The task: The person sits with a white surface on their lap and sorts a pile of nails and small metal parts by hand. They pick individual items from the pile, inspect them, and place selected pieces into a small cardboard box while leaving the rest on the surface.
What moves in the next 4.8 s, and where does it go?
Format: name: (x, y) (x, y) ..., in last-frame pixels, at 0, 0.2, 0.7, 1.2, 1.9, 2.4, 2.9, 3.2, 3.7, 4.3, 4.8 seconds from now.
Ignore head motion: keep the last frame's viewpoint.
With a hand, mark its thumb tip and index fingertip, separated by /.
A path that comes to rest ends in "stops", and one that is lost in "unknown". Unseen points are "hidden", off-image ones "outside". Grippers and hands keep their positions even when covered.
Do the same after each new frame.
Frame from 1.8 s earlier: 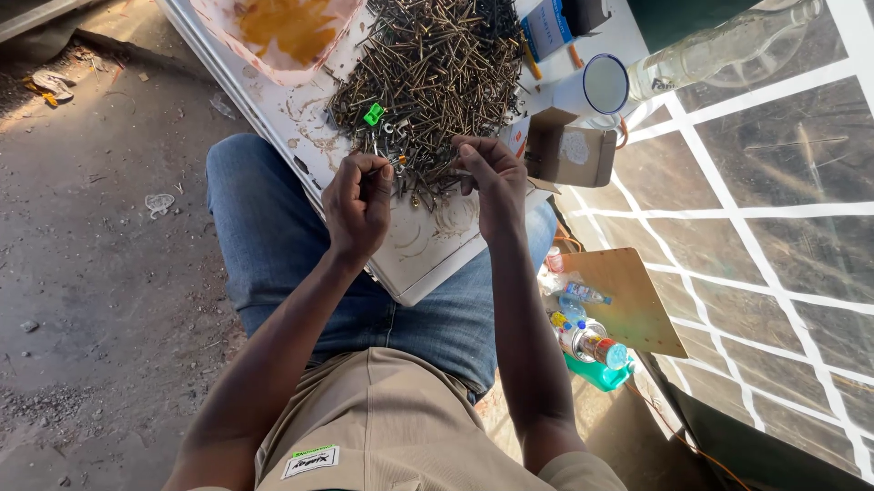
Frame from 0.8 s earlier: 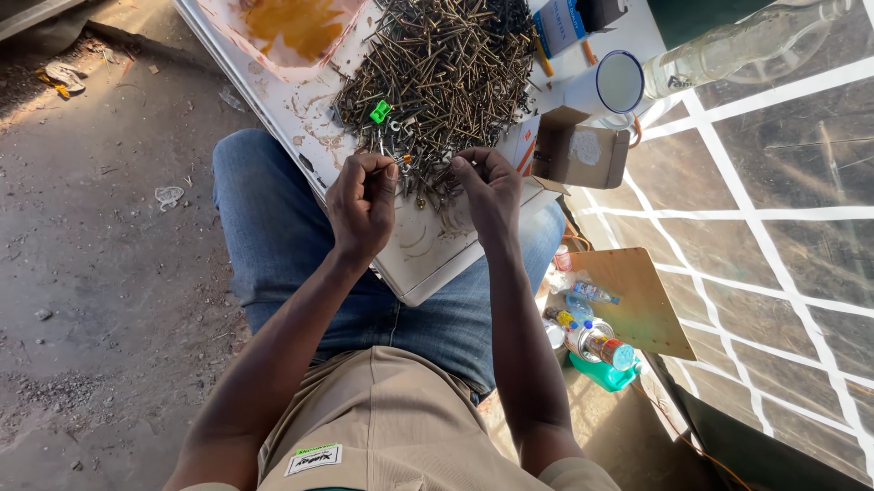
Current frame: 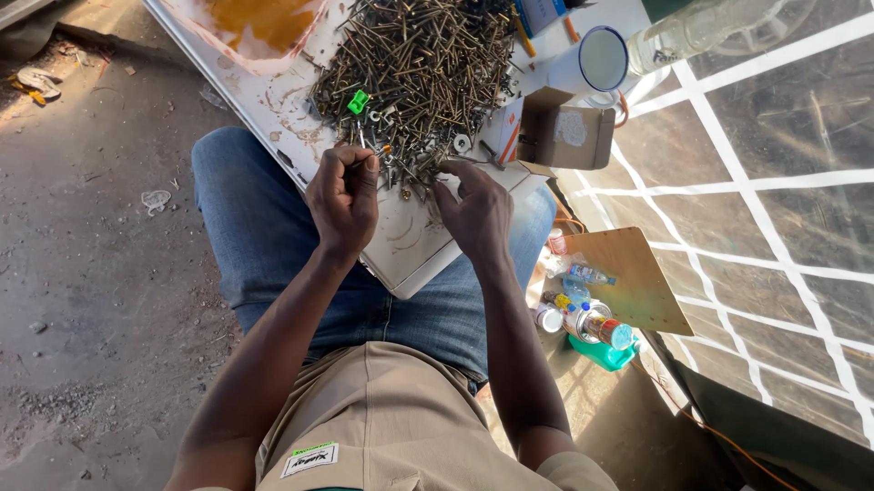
handful of small metal pieces: (356, 169) (356, 170) (355, 171) (355, 171) hidden hidden hidden (351, 177) (340, 178) stops
left hand: (371, 156)/(369, 157) (369, 156)/(369, 157) (369, 158)/(369, 161) (371, 157)/(370, 158) (461, 215)/(432, 202) (440, 218)/(431, 214) (436, 178)/(430, 179) (354, 167)/(355, 156) (336, 171)/(342, 160) (326, 168)/(331, 159) (332, 167)/(335, 158)
right hand: (435, 184)/(439, 167) (429, 174)/(431, 165) (480, 162)/(467, 163) (500, 153)/(450, 142) (492, 180)/(433, 174) (473, 194)/(424, 190) (482, 183)/(445, 177) (480, 157)/(454, 157) (423, 165)/(421, 158) (452, 160)/(447, 158) (426, 197)/(427, 190)

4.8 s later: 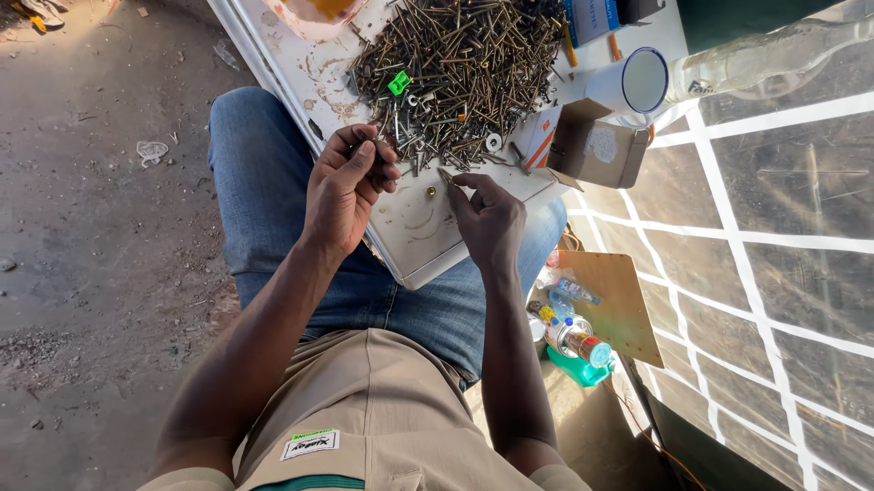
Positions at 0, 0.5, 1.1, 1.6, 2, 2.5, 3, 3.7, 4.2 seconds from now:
right hand: (453, 189)/(455, 182) (458, 183)/(467, 174) (542, 181)/(493, 166) (454, 200)/(466, 190) (463, 190)/(470, 191) (460, 197)/(476, 187) (553, 170)/(552, 175) (572, 124)/(571, 120) (434, 160)/(445, 141)

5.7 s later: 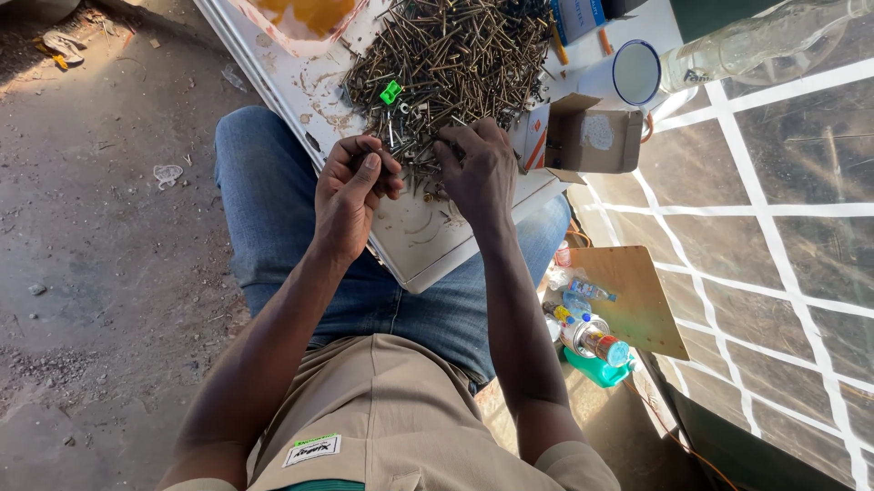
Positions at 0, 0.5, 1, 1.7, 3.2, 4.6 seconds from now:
right hand: (438, 143)/(442, 132) (449, 148)/(447, 130) (436, 150)/(441, 143) (502, 139)/(495, 131) (486, 141)/(478, 141) (436, 159)/(454, 160)

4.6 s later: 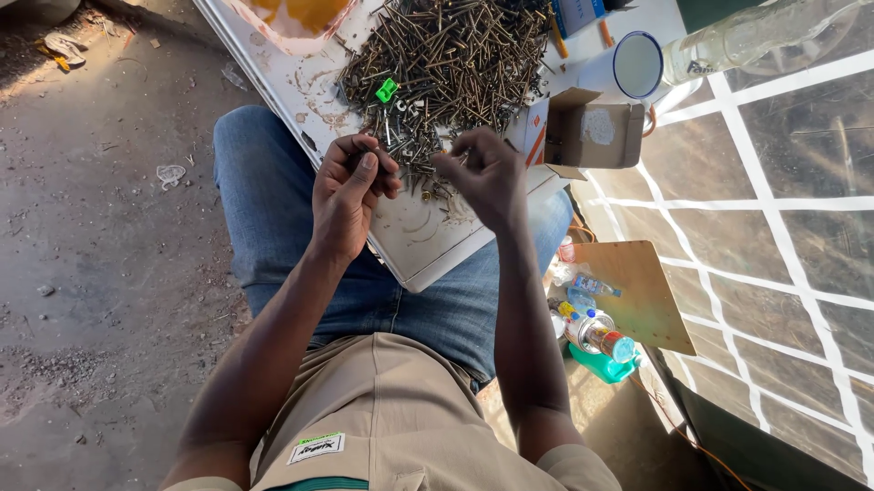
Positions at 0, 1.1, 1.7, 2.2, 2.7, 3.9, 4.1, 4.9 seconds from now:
handful of small metal pieces: (376, 161) (372, 161) (375, 162) (374, 162) (374, 162) (374, 165) (375, 165) (394, 168)
left hand: (371, 156)/(372, 146) (371, 158)/(374, 148) (371, 159)/(375, 148) (371, 160)/(372, 149) (372, 162)/(373, 150) (372, 164)/(374, 155) (373, 163)/(374, 150) (400, 175)/(393, 150)
right hand: (434, 155)/(452, 157) (389, 111)/(378, 97) (417, 128)/(418, 122) (440, 120)/(451, 117) (483, 112)/(474, 121) (521, 117)/(464, 89) (520, 128)/(472, 95) (432, 158)/(421, 160)

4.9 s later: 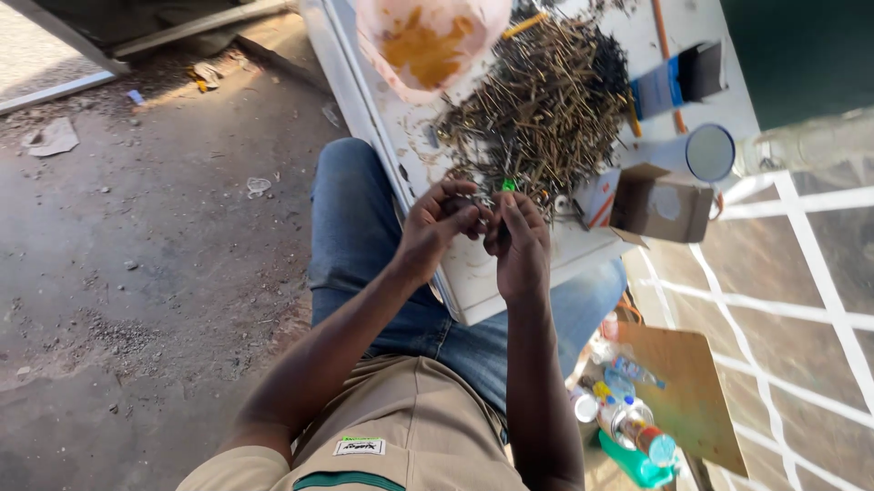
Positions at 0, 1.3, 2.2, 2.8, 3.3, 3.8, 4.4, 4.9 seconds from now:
white enamel mug with blue rim: (696, 153) (696, 153) (696, 153) (696, 153) (696, 153) (696, 153) (696, 153) (716, 146)
larger open cardboard box: hidden hidden outside outside outside (503, 236) (536, 267) (514, 236)
handful of small metal pieces: (472, 203) hidden (480, 235) (500, 301) hidden hidden hidden hidden
left hand: (476, 209)/(474, 188) (514, 217)/(514, 253) (478, 184)/(470, 183) outside outside (422, 237)/(393, 271) (458, 261)/(453, 279) (426, 239)/(420, 258)
right hand: (509, 199)/(497, 200) (496, 222)/(472, 232) (492, 225)/(479, 235) (503, 274)/(492, 285) (493, 290)/(487, 296) (481, 265)/(480, 283) (558, 277)/(565, 264) (688, 168)/(738, 126)

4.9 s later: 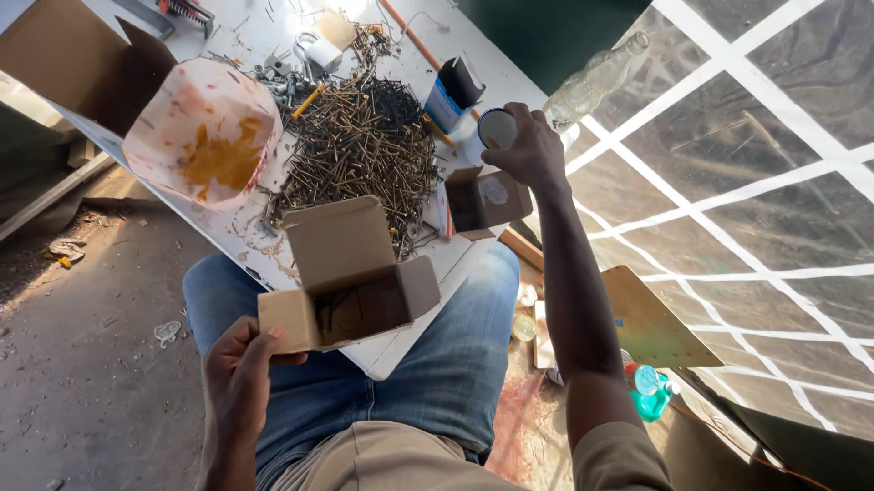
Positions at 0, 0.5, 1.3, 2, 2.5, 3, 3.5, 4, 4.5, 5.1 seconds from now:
white enamel mug with blue rim: (498, 131) (497, 59) (503, 65) (503, 65) (503, 65) (503, 65) (503, 65) hidden hidden hidden
small cardboard box with white sticker: (478, 202) (478, 202) (501, 178) (465, 89) (462, 98) stops
larger open cardboard box: (351, 289) (317, 287) (289, 297) (291, 297) (374, 296) (515, 242) (514, 174) stops
left hand: (276, 330)/(278, 349) (237, 339)/(252, 339) (214, 359)/(225, 358) (215, 359)/(228, 363) (294, 328)/(285, 354) (418, 254)/(405, 254) (439, 209)/(442, 187) (395, 226)/(392, 214) (348, 244)/(354, 227) (337, 250)/(342, 241)
right hand: (486, 157)/(507, 109) (485, 87)/(513, 38) (483, 217)/(488, 209) (448, 137)/(462, 124) (466, 192)/(467, 181) (525, 236)/(541, 230) (564, 239)/(553, 234) (426, 236)/(429, 232) (419, 220)/(415, 216) (444, 234)/(443, 227)

